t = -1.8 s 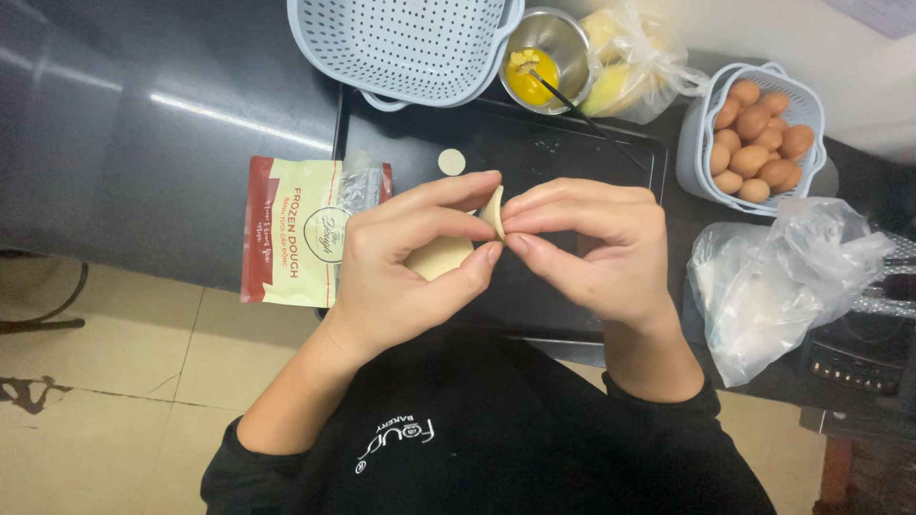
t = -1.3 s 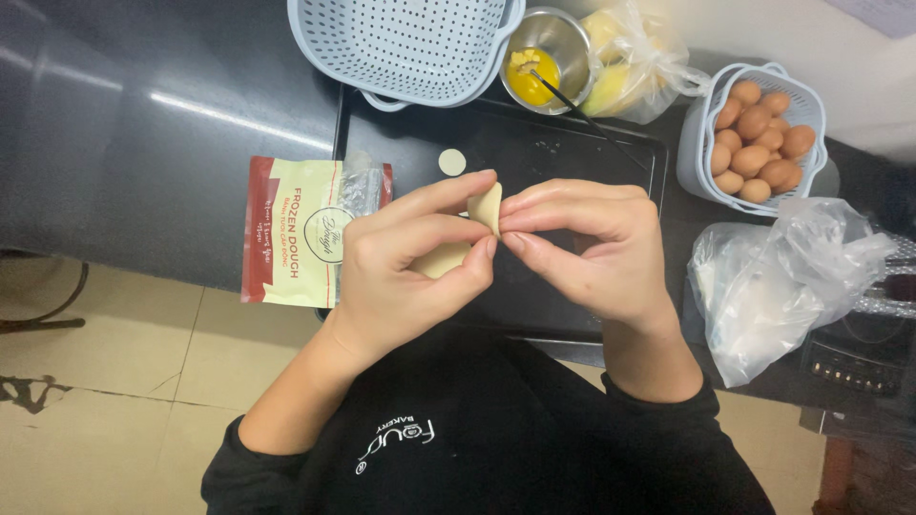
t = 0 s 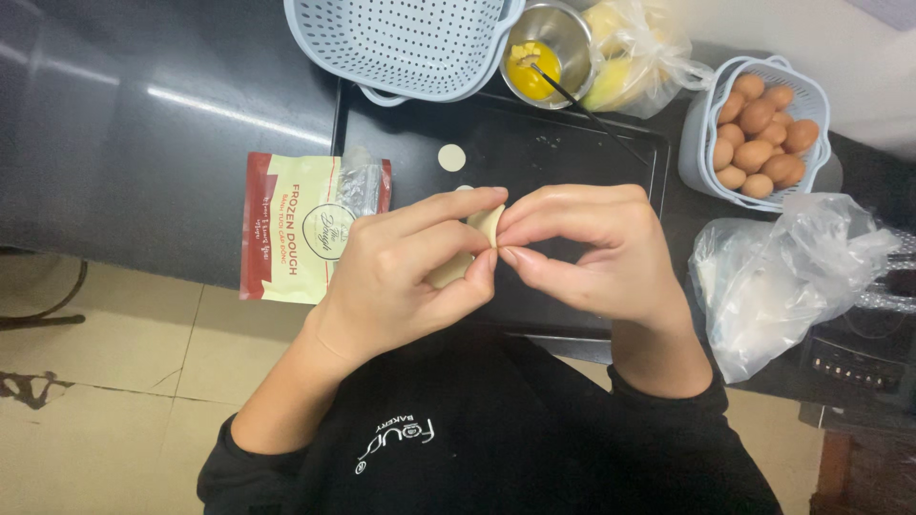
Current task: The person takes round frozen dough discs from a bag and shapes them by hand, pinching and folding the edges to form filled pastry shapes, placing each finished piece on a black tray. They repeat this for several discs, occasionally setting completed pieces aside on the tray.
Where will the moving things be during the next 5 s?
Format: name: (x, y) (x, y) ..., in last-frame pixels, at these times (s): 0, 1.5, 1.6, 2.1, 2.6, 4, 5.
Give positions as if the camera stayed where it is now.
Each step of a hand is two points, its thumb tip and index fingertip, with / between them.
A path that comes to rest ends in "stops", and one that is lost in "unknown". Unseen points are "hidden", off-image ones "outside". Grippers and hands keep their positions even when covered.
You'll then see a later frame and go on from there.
thick stack of dough discs: (447, 269) (430, 262) (431, 264) (430, 259) (438, 269) hidden (440, 267)

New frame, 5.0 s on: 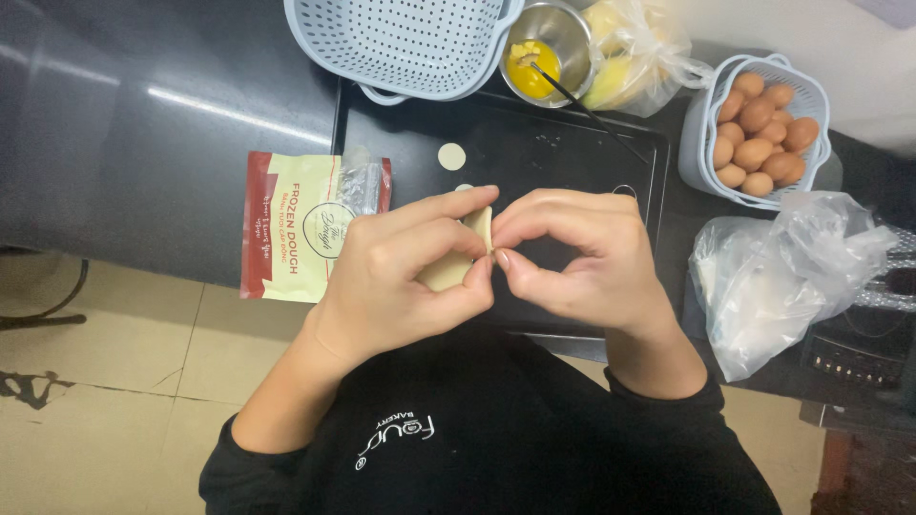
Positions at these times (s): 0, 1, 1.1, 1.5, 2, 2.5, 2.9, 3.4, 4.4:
thick stack of dough discs: (445, 270) (420, 260) (413, 257) (434, 254) (442, 263) (436, 256) (439, 263) (440, 261) (440, 269)
thin round dough disc: (482, 227) (505, 209) (524, 189) hidden hidden hidden hidden hidden hidden
thin round dough disc: hidden (481, 236) (480, 231) (490, 214) (491, 211) (489, 204) (490, 212) (491, 211) (482, 218)
left hand: (485, 266)/(472, 247) (466, 257)/(458, 248) (458, 256)/(455, 248) (476, 251)/(471, 233) (491, 254)/(487, 227) (486, 244)/(485, 217) (485, 250)/(487, 227) (492, 249)/(490, 229) (479, 256)/(471, 246)
right hand: (504, 254)/(502, 242) (521, 199)/(519, 202) (550, 175)/(545, 176) (509, 241)/(511, 222) (511, 241)/(508, 223) (511, 235)/(508, 220) (513, 240)/(509, 226) (516, 243)/(512, 229) (506, 248)/(501, 228)

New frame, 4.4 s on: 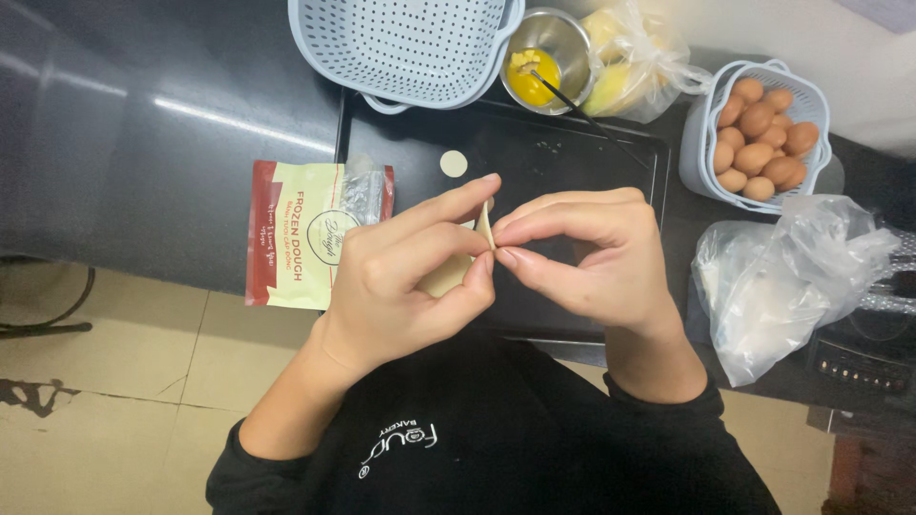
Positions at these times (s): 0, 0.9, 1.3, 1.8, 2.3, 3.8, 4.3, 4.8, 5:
thick stack of dough discs: (445, 275) (441, 268) (434, 266) (437, 265) (444, 268) (441, 272) (429, 260) (389, 250) (411, 248)
thin round dough disc: (485, 225) (497, 216) (493, 212) (496, 214) (499, 223) (490, 232) (490, 224) (540, 215) hidden
thin round dough disc: hidden hidden hidden hidden hidden hidden (469, 239) (434, 202) (471, 202)
left hand: (483, 262)/(475, 252) (492, 254)/(485, 230) (486, 245)/(479, 225) (487, 246)/(485, 226) (492, 254)/(487, 238) (486, 262)/(476, 243) (479, 254)/(463, 227) (418, 211)/(417, 216) (461, 221)/(454, 217)
right hand: (509, 254)/(503, 234) (512, 241)/(510, 222) (508, 240)/(503, 224) (510, 238)/(505, 221) (512, 246)/(509, 229) (511, 249)/(502, 239) (503, 238)/(507, 229) (548, 221)/(549, 219) (525, 237)/(534, 222)

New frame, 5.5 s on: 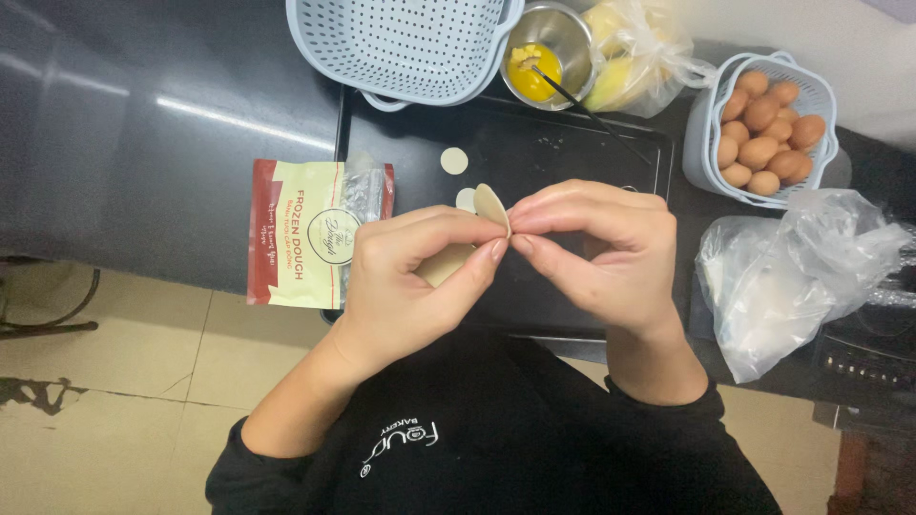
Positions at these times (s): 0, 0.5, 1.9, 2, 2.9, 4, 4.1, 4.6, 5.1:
thick stack of dough discs: (445, 263) (449, 263) (451, 269) (451, 267) (443, 254) (440, 248) (440, 247) (444, 265) (437, 284)
thin round dough disc: (491, 209) (492, 215) (502, 202) (502, 200) (498, 192) (492, 191) (492, 190) (488, 198) (505, 234)
left hand: (495, 247)/(499, 231) (499, 251)/(503, 238) (503, 246)/(500, 225) (505, 246)/(502, 221) (493, 228)/(488, 214) (492, 235)/(485, 214) (489, 229)/(484, 215) (496, 240)/(489, 225) (498, 273)/(498, 254)
right hand: (521, 239)/(521, 222) (525, 240)/(520, 227) (525, 232)/(525, 219) (525, 231)/(525, 218) (517, 223)/(514, 212) (510, 224)/(510, 211) (511, 224)/(512, 211) (511, 230)/(515, 216) (541, 260)/(539, 257)

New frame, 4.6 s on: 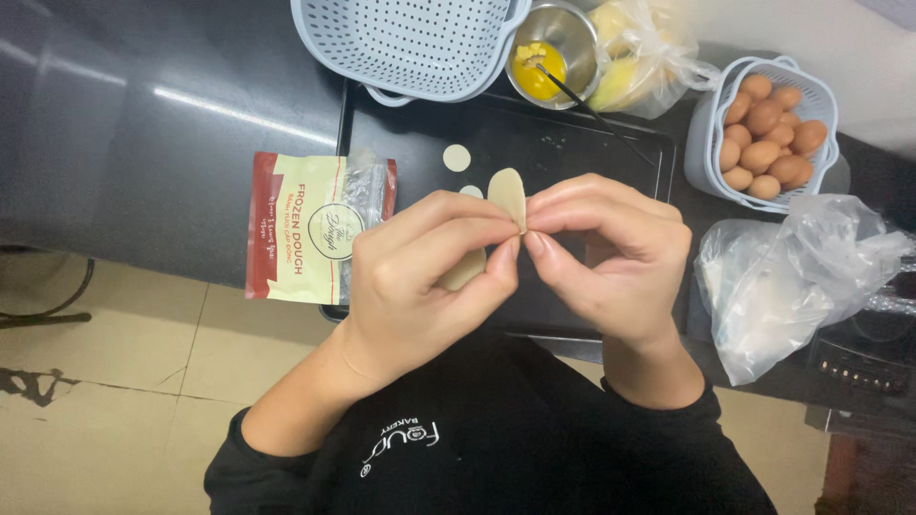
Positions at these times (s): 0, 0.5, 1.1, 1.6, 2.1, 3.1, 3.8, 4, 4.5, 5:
thick stack of dough discs: (461, 267) (454, 287) (454, 258) (428, 186) (494, 201) (516, 213) (510, 218) (507, 222) (506, 244) (482, 222)
thin round dough disc: (507, 199) (524, 237) (505, 234) (505, 216) hidden hidden hidden hidden hidden hidden
thin round dough disc: hidden hidden hidden hidden hidden hidden hidden (519, 245) (524, 257) (520, 200)
left hand: (514, 243)/(508, 227) (517, 277)/(519, 258) (519, 253)/(495, 180) (385, 159)/(437, 139) (488, 221)/(479, 155) (524, 247)/(511, 223) (515, 255)/(506, 229) (505, 261)/(503, 238) (504, 280)/(495, 253) (461, 243)/(459, 154)
right hand: (527, 232)/(533, 218) (559, 264)/(557, 261) (540, 260)/(551, 209) (527, 197)/(528, 181) (504, 231)/(512, 208) (545, 244)/(544, 226) (534, 247)/(540, 230) (535, 246)/(539, 236) (527, 251)/(535, 238) (562, 191)/(555, 185)

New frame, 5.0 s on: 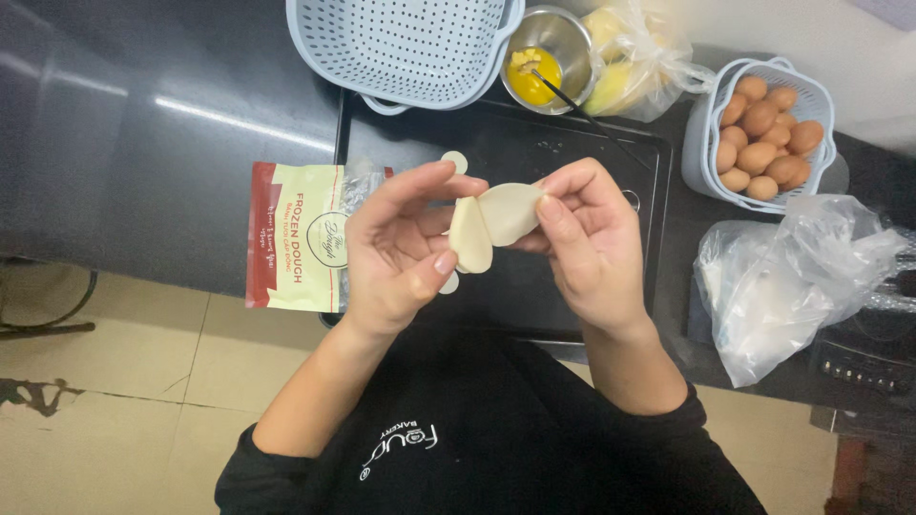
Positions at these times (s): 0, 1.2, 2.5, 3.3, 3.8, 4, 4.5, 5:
thick stack of dough discs: (469, 236) (485, 232) (482, 233) (460, 244) (493, 224) (492, 227) (486, 220) (484, 220)
left hand: (448, 258)/(445, 170) (485, 268)/(485, 245) (493, 273)/(479, 244) (438, 259)/(440, 253) (490, 260)/(487, 235) (490, 265)/(486, 236) (483, 254)/(477, 241) (485, 255)/(478, 239)
right hand: (548, 204)/(542, 198) (513, 262)/(511, 242) (509, 259)/(509, 243) (544, 197)/(544, 199) (518, 251)/(516, 231) (515, 255)/(513, 235) (511, 247)/(511, 227) (510, 245)/(506, 226)

